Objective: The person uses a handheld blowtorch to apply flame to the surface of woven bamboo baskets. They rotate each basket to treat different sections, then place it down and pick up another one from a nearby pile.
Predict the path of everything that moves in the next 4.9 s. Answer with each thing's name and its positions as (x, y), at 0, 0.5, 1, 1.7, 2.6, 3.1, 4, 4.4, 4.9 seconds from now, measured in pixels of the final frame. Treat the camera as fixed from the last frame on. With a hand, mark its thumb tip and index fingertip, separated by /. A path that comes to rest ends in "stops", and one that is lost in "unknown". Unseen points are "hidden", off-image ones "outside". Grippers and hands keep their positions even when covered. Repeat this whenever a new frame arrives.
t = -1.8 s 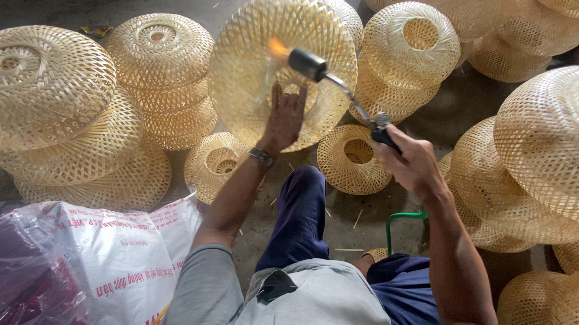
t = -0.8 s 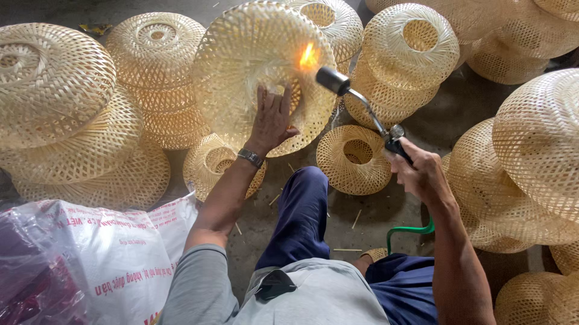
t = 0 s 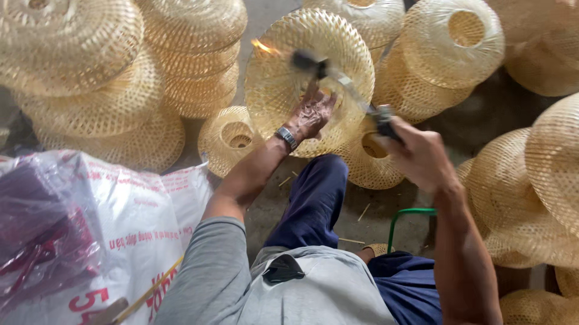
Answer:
blowtorch with green hose: (357, 97) (435, 122) (447, 162) (460, 207) (480, 166) (475, 168) (485, 164) (485, 195) (464, 217)
woven bamboo basket: (309, 83) (249, 125) (235, 121) (230, 130) stops
woven bamboo basket: (371, 155) (371, 155) (371, 155) (371, 155) (359, 160) (336, 180) (382, 157) (387, 113) (355, 113)
left hand: (319, 136)/(334, 89) (281, 139)/(254, 108) (260, 140)/(240, 114) (288, 158)/(273, 140) (368, 185)/(373, 163) (359, 188)/(344, 181) (378, 136)/(384, 140) (390, 94)/(401, 99) (367, 89)/(373, 91)
right hand: (384, 136)/(388, 120) (441, 170)/(438, 172) (468, 202)/(466, 208) (457, 187)/(451, 195) (456, 191)/(458, 196) (455, 191)/(459, 194) (465, 193)/(470, 195) (472, 232)/(477, 228) (450, 254)/(447, 250)

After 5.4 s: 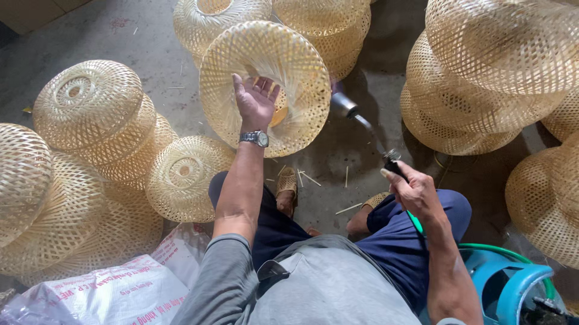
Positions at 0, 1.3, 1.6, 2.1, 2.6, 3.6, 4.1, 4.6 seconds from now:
blowtorch with green hose: (374, 135) (373, 138) (372, 135) (359, 139) (362, 136) (361, 135) (362, 131) (357, 135)
woven bamboo basket: (265, 88) (276, 108) (274, 110) (275, 107) (280, 111) (281, 115) (286, 116) (282, 120)
left hand: (234, 76)/(254, 71) (253, 94)/(270, 91) (249, 95)/(267, 92) (250, 97)/(267, 94) (253, 101)/(275, 97) (255, 107)/(272, 103) (261, 109)/(281, 105) (265, 113)/(289, 110)
right hand: (385, 174)/(383, 174) (388, 171)/(387, 171) (387, 166)/(388, 173) (380, 169)/(376, 169) (375, 169)/(374, 170) (370, 170)/(369, 169) (371, 167)/(372, 163) (370, 169)/(373, 163)

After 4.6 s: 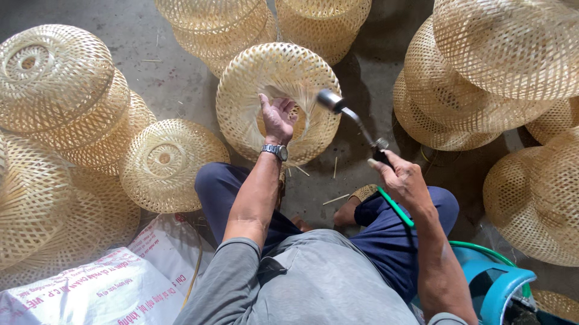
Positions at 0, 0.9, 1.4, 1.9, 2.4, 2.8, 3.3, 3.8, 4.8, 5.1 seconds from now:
blowtorch with green hose: (363, 127) (399, 57) (393, 55) (392, 55) (422, 61) (378, 121) (364, 134) (378, 128) (389, 128) (376, 116)
woven bamboo basket: (278, 104) (302, 95) (296, 90) (297, 92) (283, 84) (277, 91) (299, 104) (273, 99) (275, 99) (276, 95)
left hand: (260, 96)/(285, 92) (327, 105)/(304, 84) (335, 110)/(306, 85) (335, 111)/(304, 87) (310, 96)/(283, 76) (259, 71)/(273, 73) (259, 92)/(280, 90) (251, 88)/(272, 84) (254, 90)/(272, 83) (256, 89)/(278, 84)
right hand: (375, 164)/(378, 157) (380, 109)/(389, 110) (375, 104)/(385, 104) (376, 105)/(385, 103) (394, 114)/(404, 116) (397, 162)/(398, 149) (388, 175)/(386, 161) (388, 167)/(393, 155) (395, 164)/(400, 167) (383, 158)/(387, 154)

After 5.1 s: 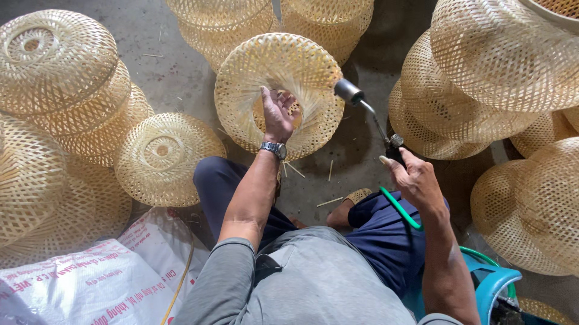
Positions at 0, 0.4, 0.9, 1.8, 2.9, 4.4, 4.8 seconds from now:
blowtorch with green hose: (378, 122) (363, 130) (367, 126) (349, 111) (351, 77) (388, 128) (386, 130)
woven bamboo basket: (280, 97) (293, 108) (286, 108) (284, 111) (278, 71) (262, 48) (261, 53)
left hand: (261, 90)/(281, 87) (264, 94)/(285, 90) (274, 99)/(291, 97) (318, 108)/(294, 93) (301, 122)/(313, 101) (275, 66)/(259, 36) (229, 46)/(242, 43)
right hand: (384, 162)/(387, 159) (379, 165)/(381, 155) (382, 162)/(384, 157) (370, 147)/(374, 139) (386, 131)/(390, 110) (415, 172)/(409, 159) (410, 178)/(404, 165)

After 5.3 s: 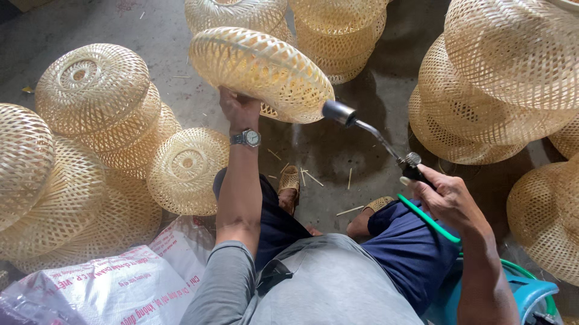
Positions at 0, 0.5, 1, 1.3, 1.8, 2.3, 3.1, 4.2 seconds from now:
blowtorch with green hose: (385, 142) (398, 136) (425, 126) (448, 114) (436, 126) (418, 118) (455, 91) (445, 96)
woven bamboo basket: (261, 75) (256, 70) (247, 61) (262, 61) (258, 64) (241, 88) (265, 89) (290, 106)
left hand: (221, 81)/(232, 68) (215, 87)/(224, 76) (215, 74)/(228, 61) (212, 64)/(227, 51) (214, 72)/(232, 59) (221, 83)/(243, 71) (232, 90)/(258, 77) (292, 137)/(291, 107)
right hand: (415, 183)/(408, 169) (419, 174)/(420, 188) (459, 165)/(447, 165) (480, 150)/(468, 155) (461, 159)/(456, 171) (438, 160)/(435, 174) (491, 126)/(474, 131) (483, 124)/(473, 129)

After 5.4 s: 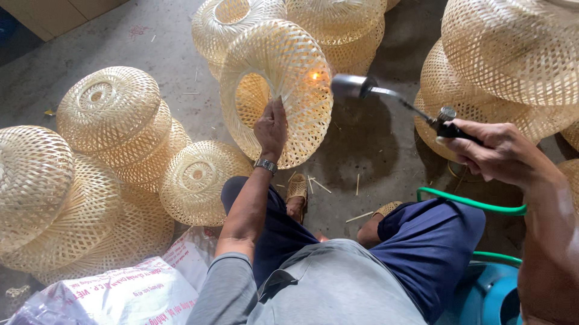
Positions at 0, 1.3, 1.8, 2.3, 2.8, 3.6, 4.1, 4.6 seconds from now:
blowtorch with green hose: (412, 107) (398, 136) (393, 151) (398, 144) (414, 132) (398, 127) (395, 139) (428, 112)
woven bamboo basket: (276, 94) (266, 97) (264, 106) (260, 108) (253, 101) (251, 92) (257, 96) (265, 101)
left hand: (279, 101)/(280, 102) (250, 102)/(262, 103) (232, 115)/(239, 103) (229, 123)/(236, 110) (229, 120)/(239, 109) (225, 105)/(239, 93) (230, 110)/(243, 98) (231, 107)/(246, 97)
right hand: (450, 142)/(443, 127) (438, 176)/(427, 162) (429, 187)/(419, 177) (427, 178)/(425, 188) (444, 168)/(443, 182) (441, 157)/(434, 157) (440, 167)/(430, 159) (464, 142)/(452, 147)

